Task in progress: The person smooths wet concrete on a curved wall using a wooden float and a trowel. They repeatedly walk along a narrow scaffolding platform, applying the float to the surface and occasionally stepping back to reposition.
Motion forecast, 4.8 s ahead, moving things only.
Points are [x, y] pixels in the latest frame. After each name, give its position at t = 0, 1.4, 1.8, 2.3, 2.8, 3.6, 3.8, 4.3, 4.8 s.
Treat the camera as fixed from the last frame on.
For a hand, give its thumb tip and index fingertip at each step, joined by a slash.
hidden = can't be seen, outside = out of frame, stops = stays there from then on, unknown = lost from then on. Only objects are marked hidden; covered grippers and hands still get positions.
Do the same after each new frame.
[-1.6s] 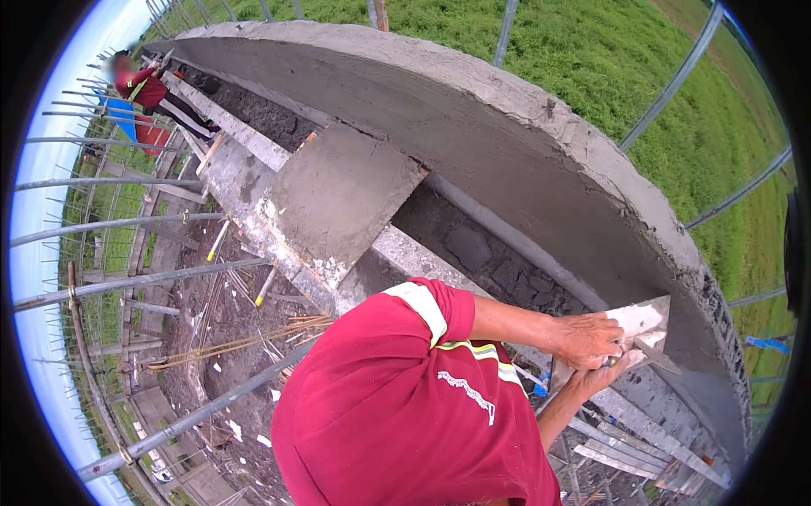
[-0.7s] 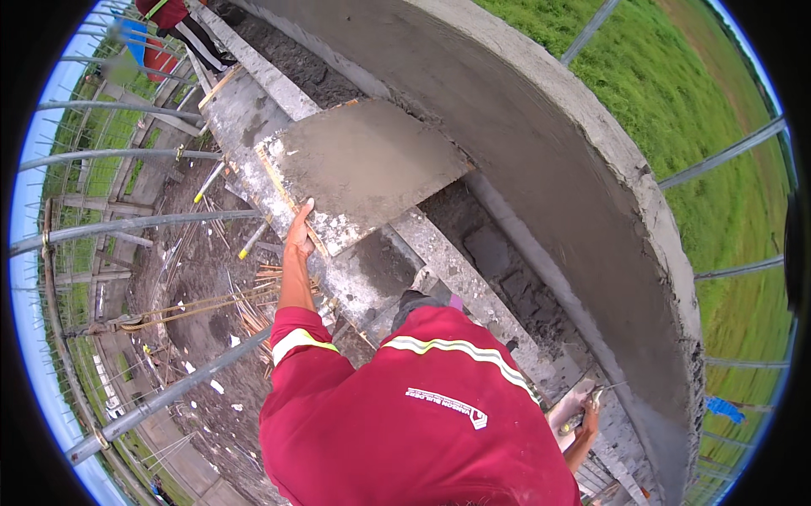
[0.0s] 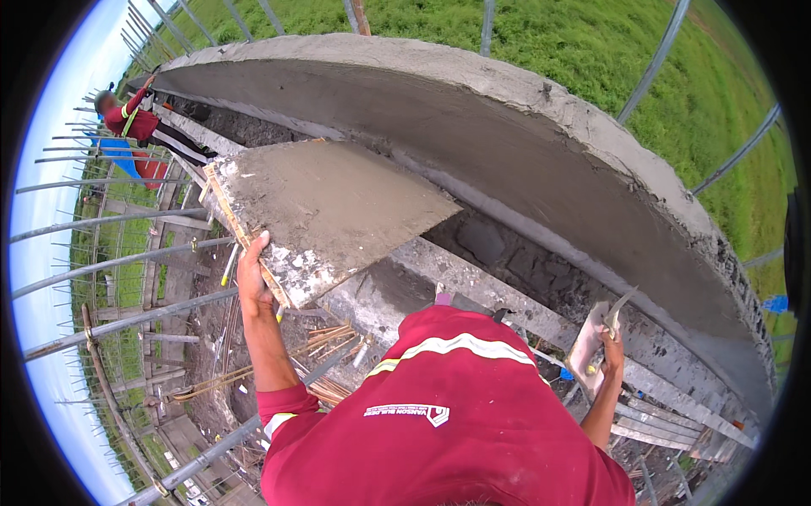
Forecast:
mortar-covered plywood board: [323, 215] [257, 115] [630, 48] [649, 276] [595, 274] [698, 360] stops
rectangular wooden float: [590, 348] [595, 358] [557, 407] [426, 418] [402, 402] [395, 406] [363, 392] [357, 401] [414, 440]
pointed steel trowel: [615, 314] [627, 330] [591, 397] [457, 433] [427, 415] [419, 418] [387, 405] [378, 416] [435, 445]
left hand: [264, 234]/[270, 231] [122, 261]/[119, 237] [338, 4]/outside [657, 298]/[653, 288] [632, 306]/[631, 297] [599, 364]/[614, 348] [595, 364]/[617, 347] [622, 379]/[646, 356] [621, 375]/[644, 357]
right hand: [602, 332]/[605, 323] [606, 345]/[611, 340] [562, 402]/[568, 400] [439, 420]/[443, 424] [412, 402]/[414, 403] [398, 405]/[401, 408] [370, 396]/[370, 398] [358, 402]/[359, 404] [417, 441]/[419, 442]

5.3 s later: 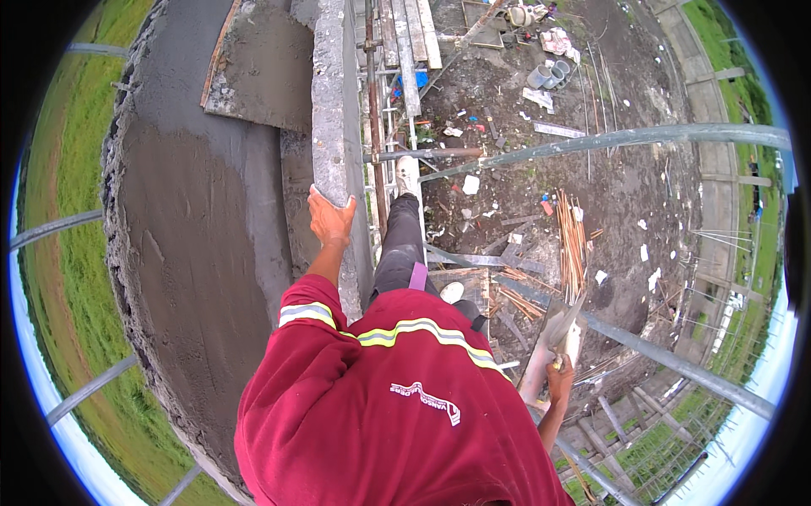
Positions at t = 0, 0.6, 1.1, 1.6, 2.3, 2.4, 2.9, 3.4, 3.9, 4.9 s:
mortar-covered plywood board: [264, 66] [264, 66] [264, 66] [264, 66] [264, 66] [264, 66] [264, 66] [275, 75] [294, 26] outside
rectangular wooden float: [553, 358] [553, 210] [527, 92] [525, 36] outside outside outside outside outside outside
pointed steel trowel: [561, 326] [556, 180] [515, 69] [516, 18] outside outside outside outside outside outside
left hand: [351, 198]/[310, 187] [354, 198]/[307, 184] [349, 45]/[316, 33] [354, 52]/[322, 37] [354, 18]/[318, 17] [356, 18]/[321, 20] [360, 14]/[324, 20] [240, 80]/[216, 89] [274, 17]/[263, 24] outside
right hand: [550, 365]/[554, 353] [555, 219]/[556, 205] [531, 107]/[530, 96] [528, 44]/[527, 39] outside outside outside outside outside outside

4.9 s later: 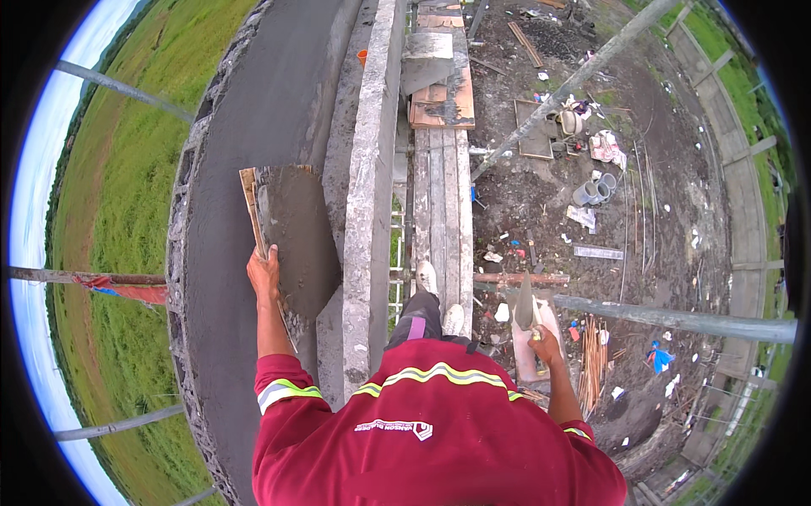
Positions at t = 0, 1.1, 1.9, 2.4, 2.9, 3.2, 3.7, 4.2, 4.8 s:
mortar-covered plywood board: [295, 247] [318, 61] [351, 22] [355, 20] [357, 20] [354, 22] [356, 23] [354, 19] outside
rectangular wooden float: [535, 339] [534, 163] [533, 110] [527, 116] [521, 101] [521, 93] [527, 82] [529, 77] outside
pointed steel trowel: [526, 307] [519, 137] [528, 88] [525, 98] [519, 86] [519, 80] [527, 68] [529, 65] outside
left hand: [272, 245]/[265, 246] [305, 61]/[298, 69] [343, 13]/[338, 14] [348, 8]/[343, 10] [350, 8]/[345, 9] [346, 9]/[340, 11] [348, 12]/[342, 14] [344, 7]/[339, 10] outside
right hand: [528, 343]/[531, 327] [528, 163]/[531, 156] [529, 107]/[532, 108] [524, 112]/[530, 114] [518, 97]/[523, 99] [518, 88]/[522, 93] [525, 76]/[533, 81] [525, 75]/[530, 78] outside

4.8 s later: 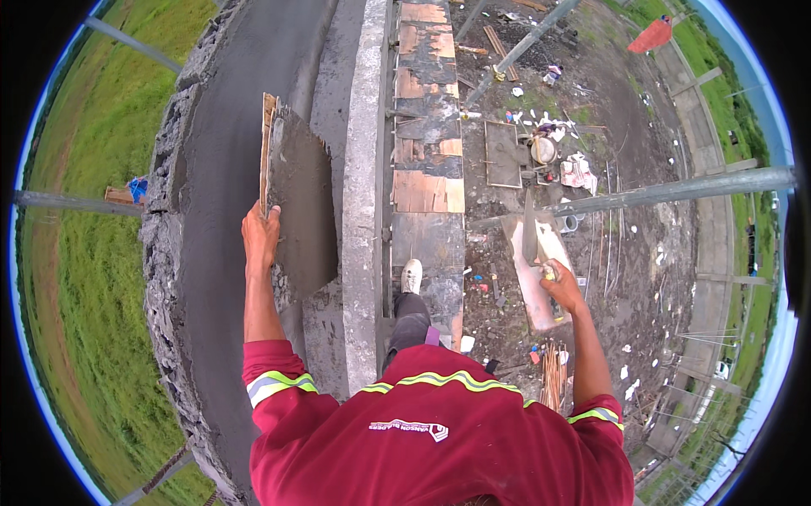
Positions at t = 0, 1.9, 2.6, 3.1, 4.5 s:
mortar-covered plywood board: [299, 202] [315, 88] [343, 13] [342, 15] outside
rectangular wooden float: [540, 272] [505, 88] [518, 54] [500, 34] outside
pointed steel trowel: [531, 238] [489, 78] [510, 48] [491, 33] outside
left hand: [275, 206]/[269, 206] [311, 36]/[306, 38] outside outside outside
right hand: [543, 283]/[542, 268] [502, 74]/[503, 71] [511, 36]/[510, 35] [494, 15]/[493, 15] outside

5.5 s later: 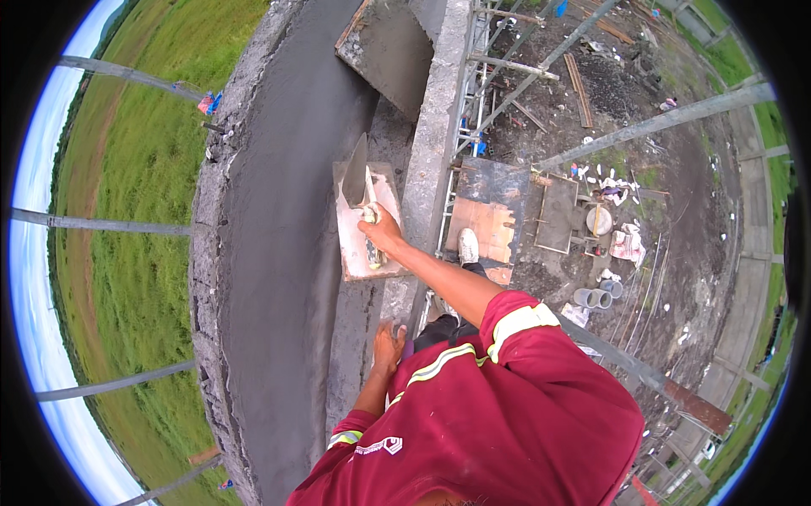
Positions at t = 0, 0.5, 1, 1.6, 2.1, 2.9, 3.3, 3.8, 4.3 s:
rectangular wooden float: [367, 221] [385, 182] [385, 182] [385, 182] hidden hidden hidden hidden hidden
worn orange-and-black plywood plank: [485, 234] [485, 234] [485, 234] [485, 234] [485, 234] [485, 234] [485, 234] [471, 272] [474, 271]
left hand: [402, 327]/[394, 321] [415, 302]/[403, 288] [440, 193]/[418, 162] [433, 191]/[412, 166] [431, 193]/[411, 168] [430, 194]/[411, 171] [466, 223]/[459, 207] [438, 253]/[432, 260] [440, 257]/[437, 264]
right hand: [361, 224]/[363, 209] [365, 203]/[389, 178] [637, 375]/[631, 385] [667, 386]/[660, 382] [588, 363]/[596, 361] [581, 372]/[589, 366] [579, 368]/[584, 368] [590, 379]/[601, 379] [588, 382]/[599, 382]

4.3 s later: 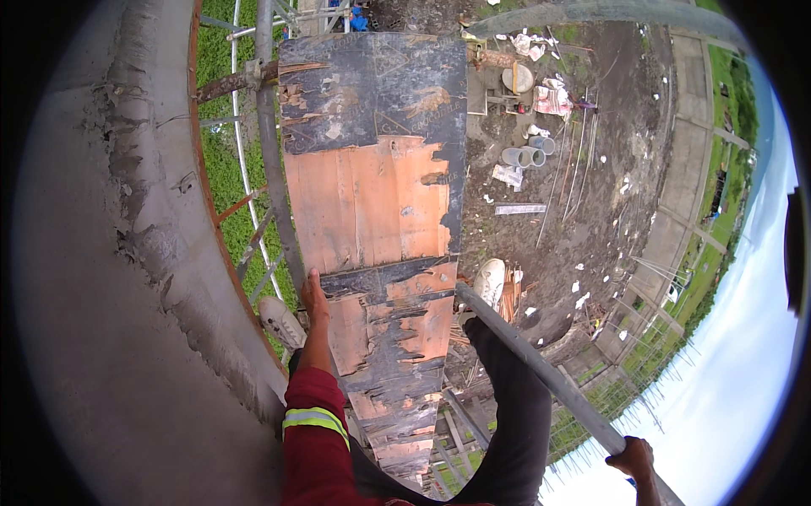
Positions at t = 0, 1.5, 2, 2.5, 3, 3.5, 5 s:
worn orange-and-black plywood plank: [383, 263] [366, 292] [367, 274] [370, 273] [375, 284] [377, 304] [362, 265]
left hand: [312, 269]/[315, 270] [448, 278]/[435, 276] [280, 254]/[283, 254] [297, 281]/[301, 279] [300, 277]/[305, 277] [300, 266]/[296, 268] [445, 274]/[443, 270]
right hand: [608, 463]/[621, 452] [607, 465]/[620, 451] [610, 461]/[625, 448] [608, 462]/[623, 444] [586, 464]/[600, 453] [597, 470]/[608, 460] [592, 470]/[607, 453]

